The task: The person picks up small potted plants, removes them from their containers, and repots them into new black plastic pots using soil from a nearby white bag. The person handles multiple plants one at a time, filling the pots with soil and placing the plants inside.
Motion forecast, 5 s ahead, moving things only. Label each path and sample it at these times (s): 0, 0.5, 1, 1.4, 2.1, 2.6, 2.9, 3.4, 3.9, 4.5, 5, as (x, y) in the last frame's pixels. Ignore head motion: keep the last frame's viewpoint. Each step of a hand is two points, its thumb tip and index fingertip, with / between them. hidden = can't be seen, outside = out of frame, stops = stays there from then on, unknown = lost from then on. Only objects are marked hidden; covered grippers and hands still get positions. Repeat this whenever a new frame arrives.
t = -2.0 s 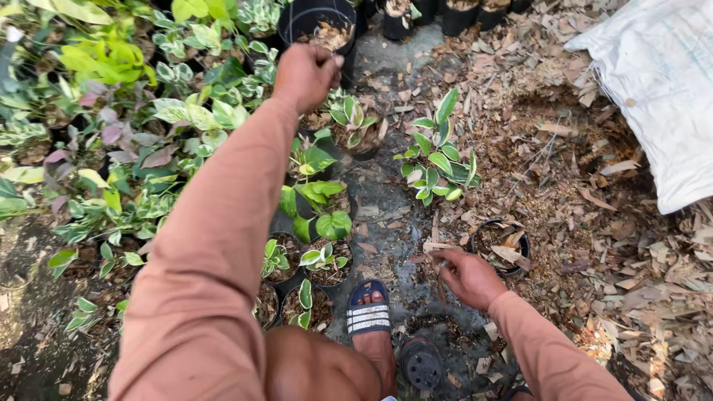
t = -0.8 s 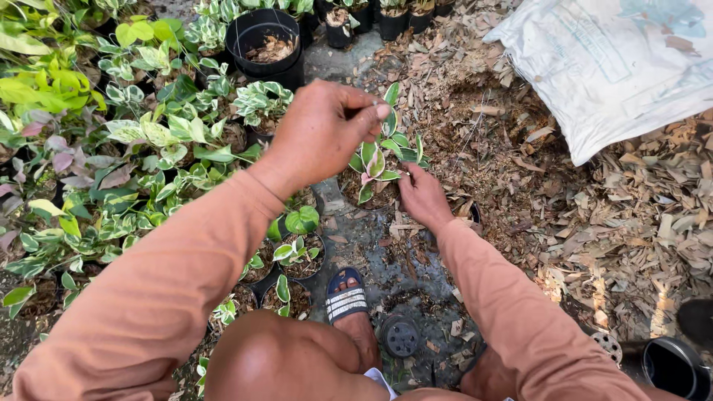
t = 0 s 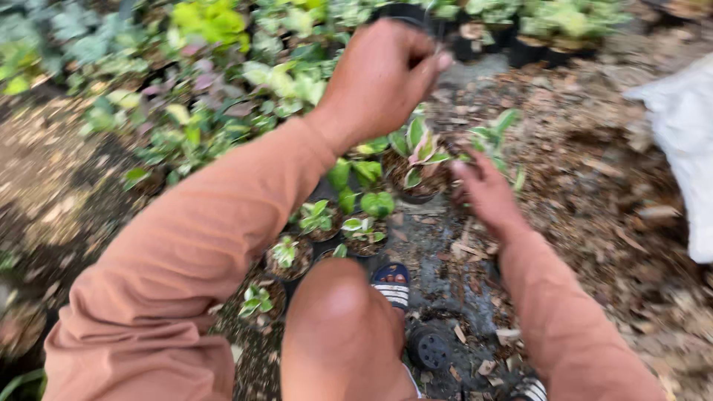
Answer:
small black hanging pot with pink-tinged variegated plant: (417, 166) (248, 222) (100, 271) (195, 285) (231, 270) stops
black pot with long-leaved variegated plant: (490, 158) (490, 158) (490, 158) (490, 158) (490, 158) (490, 158) (490, 158) (490, 158) (486, 157) (468, 204) (480, 227)
right hand: (457, 168)/(465, 148) (503, 187)/(501, 174) (530, 223)/(537, 220) (528, 236)/(531, 230) (529, 309)/(527, 316) (470, 318)/(470, 314) (469, 322)/(470, 317) (478, 337)/(475, 334) (479, 337)/(475, 334) (483, 313)/(478, 304) (514, 268)/(510, 255)

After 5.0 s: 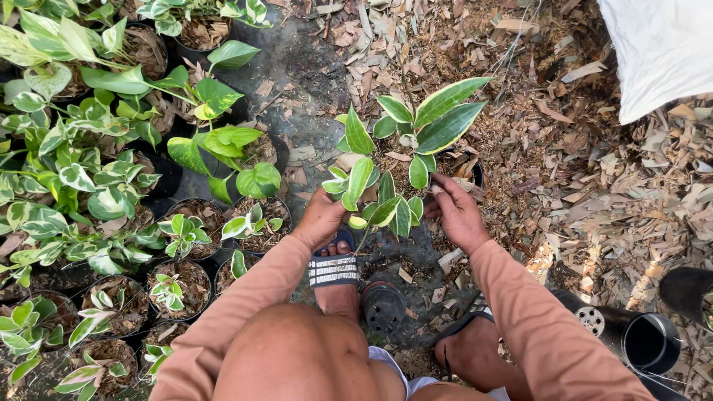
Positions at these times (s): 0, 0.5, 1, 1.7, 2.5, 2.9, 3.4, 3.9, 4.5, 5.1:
black pot with long-leaved variegated plant: (384, 178) (371, 174) (360, 168) (362, 165) (360, 180) (396, 204) (427, 209) (377, 161) (386, 175) (386, 167)
small rooted cutting with green and yellowish leaves: hidden hidden hidden hidden hidden hidden hidden (418, 129) (434, 165) (433, 173)
left hand: (356, 198)/(357, 187) (346, 194)/(349, 186) (340, 184)/(347, 184) (354, 186)/(344, 177) (342, 202)/(342, 196) (355, 218)/(360, 208) (347, 194)/(362, 177) (383, 199)/(378, 174) (377, 218)/(376, 195) (375, 214)/(372, 195)
right hand: (436, 191)/(430, 175) (423, 198)/(419, 178) (401, 219)/(397, 202) (407, 230)/(404, 216) (410, 218)/(401, 206) (438, 183)/(425, 184) (436, 178)/(417, 179) (421, 175)/(402, 163) (389, 208)/(402, 179) (389, 212)/(401, 187)

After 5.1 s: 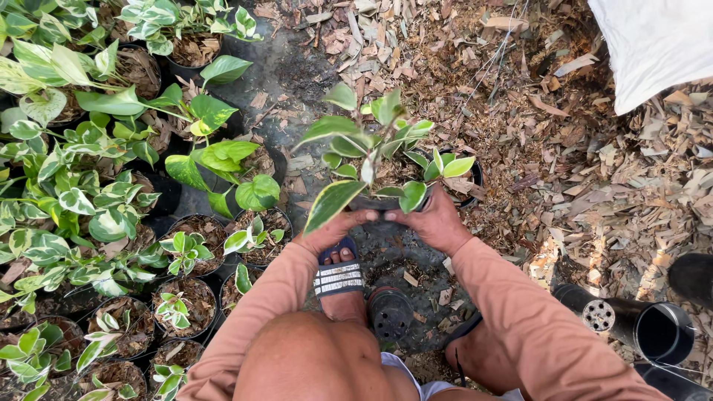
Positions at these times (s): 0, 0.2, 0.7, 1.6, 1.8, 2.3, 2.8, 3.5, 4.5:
black pot with long-leaved variegated plant: (384, 173) (376, 168) (374, 181) (373, 182) (372, 177) (374, 175) (372, 174) (371, 167) (370, 186)
small rooted cutting with green and yellowish leaves: (431, 175) (407, 179) (392, 200) (385, 198) (381, 193) (384, 184) (384, 182) (411, 177) (437, 272)
left hand: (376, 220)/(372, 200) (382, 215)/(360, 174) (382, 217)/(372, 201) (382, 212)/(337, 162) (382, 209)/(337, 157) (382, 205)/(349, 166) (382, 202)/(346, 161) (379, 200)/(341, 158) (373, 209)/(342, 172)
right hand: (390, 217)/(400, 191) (381, 206)/(395, 176) (377, 218)/(387, 195) (392, 209)/(389, 198) (392, 202)/(393, 193) (393, 195)/(394, 186) (394, 191)/(393, 183) (422, 190)/(423, 179) (460, 293)/(452, 272)

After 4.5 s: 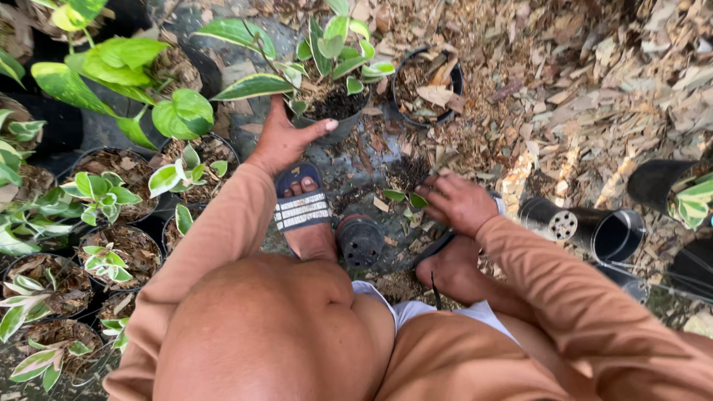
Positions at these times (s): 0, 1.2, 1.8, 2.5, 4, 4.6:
black pot with long-leaved variegated plant: (328, 95) (343, 93) (349, 94) (345, 84) (345, 86) (344, 79)
small cutting with green leaves and a white leaf: hidden (333, 101) (346, 93) (344, 80) stops
left hand: (333, 124)/(292, 79) (337, 136)/(303, 98) (333, 133)/(313, 95) (343, 118)/(315, 94) (333, 96)/(324, 97) (335, 93)/(324, 98)
right hand: (430, 210)/(422, 190) (380, 98)/(373, 106) (388, 98)/(390, 90) (377, 98)/(381, 81) (356, 122)/(370, 101) (344, 116)/(357, 105)

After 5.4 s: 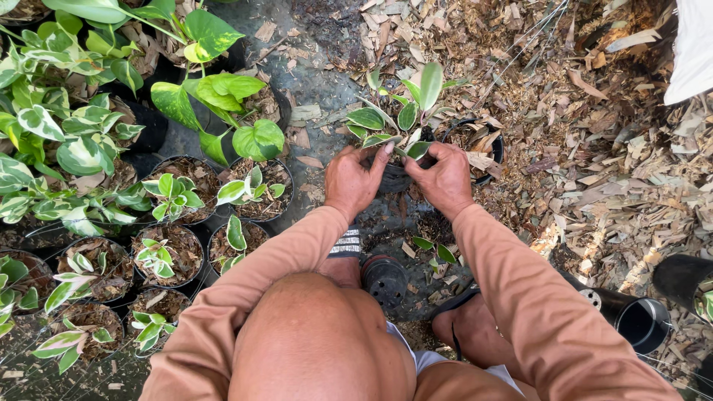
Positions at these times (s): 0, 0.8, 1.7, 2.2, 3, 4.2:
black pot with long-leaved variegated plant: (397, 136) (396, 137) (400, 146) (362, 95) (357, 102) (357, 102)
small cutting with green leaves and a white leaf: (405, 144) (415, 140) (468, 198) (468, 192) (397, 217) (383, 229)
left hand: (390, 149)/(378, 150) (383, 155)/(375, 141) (373, 168)/(354, 153) (338, 127)/(313, 102) (388, 234)/(389, 222) (374, 230)/(380, 220)
right hand: (407, 160)/(412, 157) (408, 154)/(411, 151) (460, 205)/(466, 199) (456, 200)/(462, 195) (398, 224)/(398, 221) (441, 247)/(421, 225)

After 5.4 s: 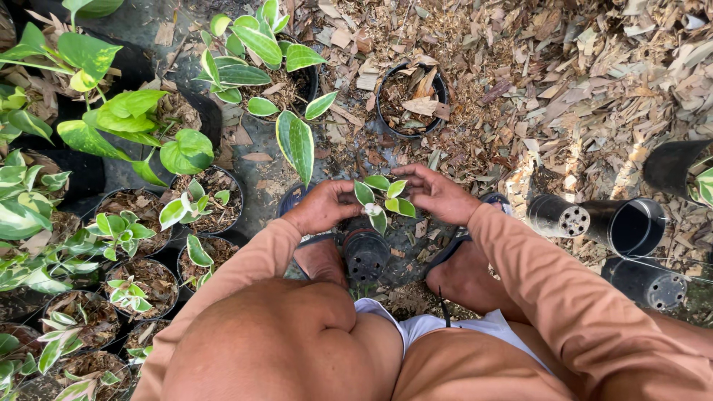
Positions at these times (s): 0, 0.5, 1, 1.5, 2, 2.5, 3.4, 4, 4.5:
small rooted cutting with green and yellowish leaves: (392, 194) (406, 209) (402, 158) (382, 166) (386, 157) (384, 153) (381, 158) (384, 144) (382, 133)
small cutting with green leaves and a white leaf: (371, 208) (371, 212) (372, 198) (374, 185) (376, 193) (378, 189) (380, 179) (376, 171) (375, 161)
left hand: (363, 212)/(373, 197) (363, 217)/(374, 206) (365, 206)/(371, 193) (368, 197)/(372, 185) (368, 204)/(375, 190) (371, 201)/(376, 187) (370, 186)/(372, 176) (371, 188)/(375, 174) (369, 176)/(372, 162)
right hand: (409, 201)/(393, 175) (413, 215)/(387, 193) (411, 173)/(408, 158) (392, 192)/(391, 165) (390, 183)/(390, 165) (389, 180)/(390, 161) (384, 195)/(388, 156) (398, 177)/(390, 150) (399, 172)/(390, 142)

